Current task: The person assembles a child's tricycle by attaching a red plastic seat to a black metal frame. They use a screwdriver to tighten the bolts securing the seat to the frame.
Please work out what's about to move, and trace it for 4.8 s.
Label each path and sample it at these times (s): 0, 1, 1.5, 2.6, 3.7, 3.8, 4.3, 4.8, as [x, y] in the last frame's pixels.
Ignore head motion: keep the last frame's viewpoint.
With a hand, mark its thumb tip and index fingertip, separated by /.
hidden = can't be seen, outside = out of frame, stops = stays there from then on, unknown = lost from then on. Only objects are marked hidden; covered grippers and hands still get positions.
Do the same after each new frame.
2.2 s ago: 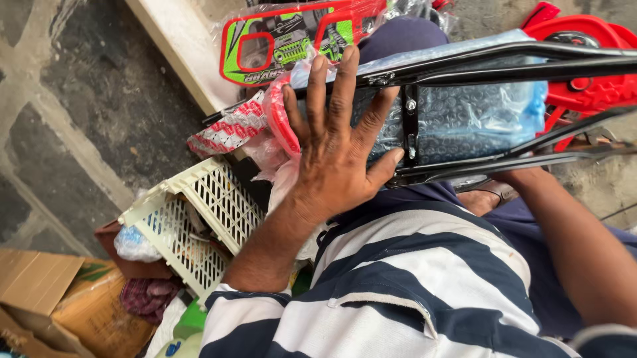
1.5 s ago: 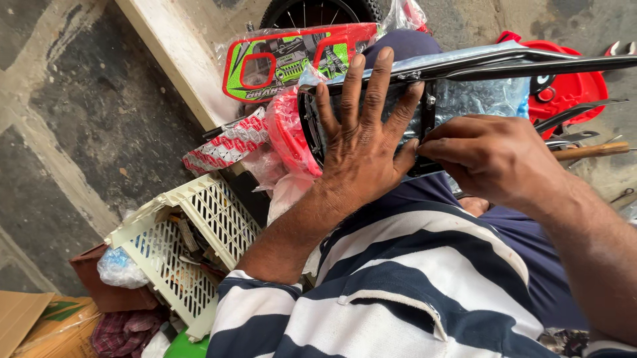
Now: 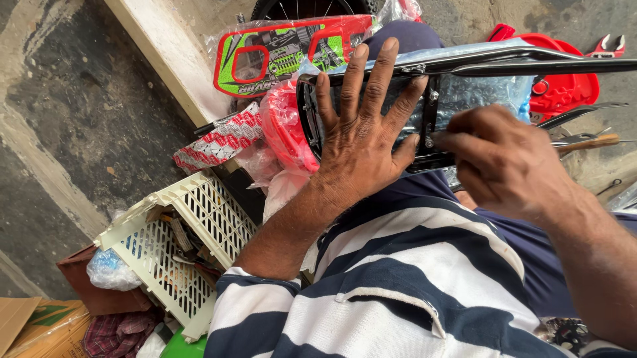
black metal carrier frame with blue plastic-wrapped seat: [443, 107] [442, 114] [442, 112] [437, 119] [436, 125] [435, 124] [414, 121] [410, 120]
left hand: [418, 139]/[425, 78] [416, 142]/[424, 83] [391, 143]/[376, 116] [372, 183]/[347, 158] [405, 97]/[396, 69] [403, 97]/[396, 70] [397, 94]/[390, 67] [396, 93]/[389, 66]
right hand: [464, 157]/[444, 143] [424, 177]/[445, 146] [446, 169]/[455, 148] [478, 167]/[478, 153] [463, 172]/[469, 147] [458, 178]/[475, 140] [429, 101]/[450, 119] [428, 100]/[446, 126]

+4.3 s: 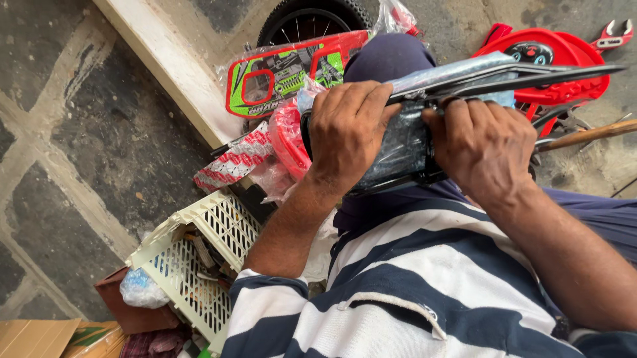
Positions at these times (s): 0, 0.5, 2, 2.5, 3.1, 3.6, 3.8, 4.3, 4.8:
black metal carrier frame with blue plastic-wrapped seat: [418, 131] [413, 130] [429, 134] [431, 135] [436, 135] [431, 139] [445, 137] [500, 84] [512, 38]
left hand: [398, 108]/[388, 84] [397, 107]/[386, 83] [391, 127]/[379, 94] [395, 124]/[381, 95] [395, 122]/[384, 95] [395, 120]/[382, 98] [403, 118]/[379, 100] [593, 14]/outside outside
right hand: [430, 110]/[454, 125] [429, 108]/[451, 131] [431, 162]/[457, 165] [431, 161]/[454, 167] [442, 150]/[460, 160] [424, 159]/[441, 165] [470, 151]/[491, 129] [517, 123]/[527, 89] [472, 100]/[504, 85]

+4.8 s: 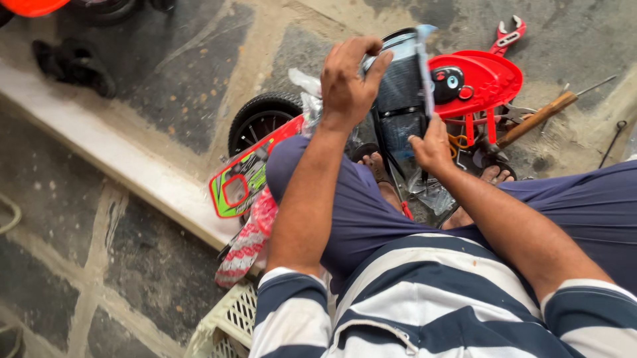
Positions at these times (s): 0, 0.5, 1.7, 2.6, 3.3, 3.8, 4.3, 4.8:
black metal carrier frame with blue plastic-wrapped seat: [400, 99] [401, 109] [395, 128] [390, 121] [394, 107] [393, 114] [393, 117] [395, 118]
red plastic panel with panda face: [466, 83] [466, 83] [472, 72] [486, 87] [509, 96] [508, 97] [499, 99] [483, 104]
left hand: [388, 57]/[377, 51] [400, 64]/[389, 57] [399, 76]/[387, 70] [468, 139]/[466, 125] [404, 126]/[403, 120] [430, 144]/[411, 134] [418, 145]/[411, 136] [418, 148]/[417, 137]
right hand: [414, 138]/[434, 114] [429, 120]/[440, 122] [500, 111]/[496, 101] [511, 99]/[496, 74] [522, 94]/[530, 73] [523, 93]/[533, 74] [513, 96]/[524, 78] [497, 105]/[506, 85]

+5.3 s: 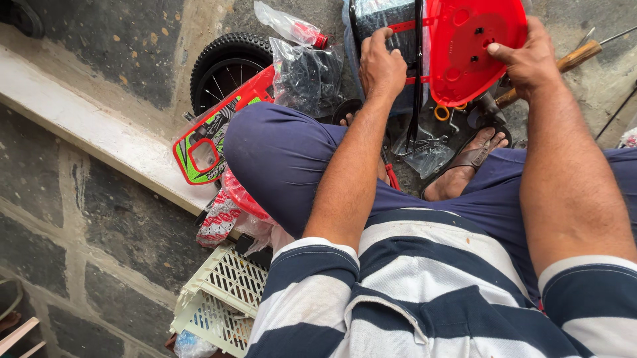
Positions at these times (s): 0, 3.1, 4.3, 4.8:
black metal carrier frame with blue plastic-wrapped seat: [396, 62] [432, 75] [408, 60] [393, 90]
red plastic panel with panda face: [476, 45] [481, 56] [475, 30] [465, 52]
left hand: [396, 53]/[388, 33] [446, 11]/[418, 11] [418, 52]/[416, 19] [420, 57]/[405, 44]
right hand: [489, 50]/[505, 22] [480, 102]/[481, 97] [519, 42]/[536, 26] [498, 53]/[516, 45]

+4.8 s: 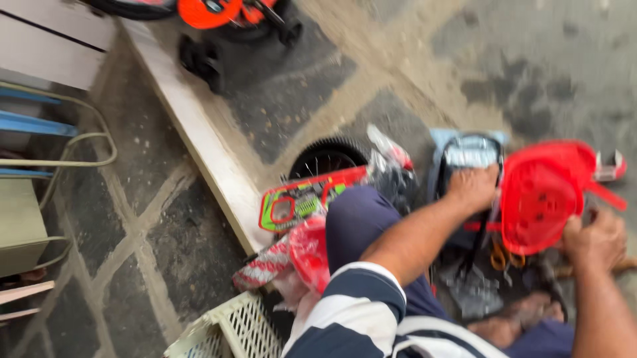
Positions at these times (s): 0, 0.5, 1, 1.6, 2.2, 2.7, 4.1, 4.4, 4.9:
black metal carrier frame with blue plastic-wrapped seat: [466, 204] [465, 192] [483, 185] [383, 281] [404, 292] [399, 284] [410, 287] stops
red plastic panel with panda face: [539, 204] [542, 191] [562, 147] [380, 206] [365, 206] [352, 198] [351, 213] stops
small clear plastic bag of screws: hidden hidden hidden [476, 205] [476, 205] [476, 205] [502, 172] [484, 145] [499, 159]
orange-handled scissors: [504, 258] [504, 258] [504, 258] [504, 258] [504, 258] [504, 258] [504, 258] [524, 228] [516, 228]
left hand: [500, 188]/[489, 174] [486, 180]/[492, 168] [492, 180]/[509, 171] [352, 281]/[360, 267] [347, 273]/[344, 266] [355, 285]/[348, 267] [501, 191]/[509, 183] [480, 159]/[491, 158] [490, 172]/[499, 163]
right hand: [572, 217]/[590, 218] [485, 200]/[503, 184] [526, 198]/[529, 179] [394, 293]/[369, 270] [364, 294]/[355, 264] [567, 161]/[573, 161] [558, 167]/[560, 157] [519, 248]/[531, 240] [514, 252]/[530, 240]

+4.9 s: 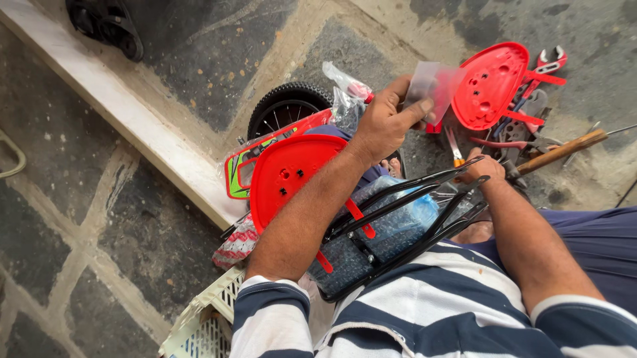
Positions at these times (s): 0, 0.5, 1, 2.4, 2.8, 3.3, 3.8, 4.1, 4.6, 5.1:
small clear plastic bag of screws: [433, 92] [453, 97] [449, 92] [465, 106] [451, 93] [460, 106] [448, 124] [446, 125] [441, 110] [367, 110]
orange-handled scissors: [458, 157] [506, 152] [513, 166] [506, 152] [458, 180] [464, 191] [470, 203] stops
left hand: [427, 102]/[434, 91] [442, 100]/[447, 99] [446, 99]/[448, 104] [454, 115]/[459, 113] [440, 113]/[451, 95] [449, 121]/[455, 99] [444, 131]/[451, 104] [440, 142]/[466, 110] [444, 126]/[454, 116] [377, 116]/[361, 111]
right hand: [459, 180]/[471, 165] [492, 165]/[488, 143] [498, 184]/[503, 139] [504, 174]/[504, 142] [461, 194]/[470, 181] [465, 190]/[464, 190] [478, 123]/[457, 117] [471, 125]/[456, 119] [448, 135]/[440, 138] [450, 174]/[448, 167]

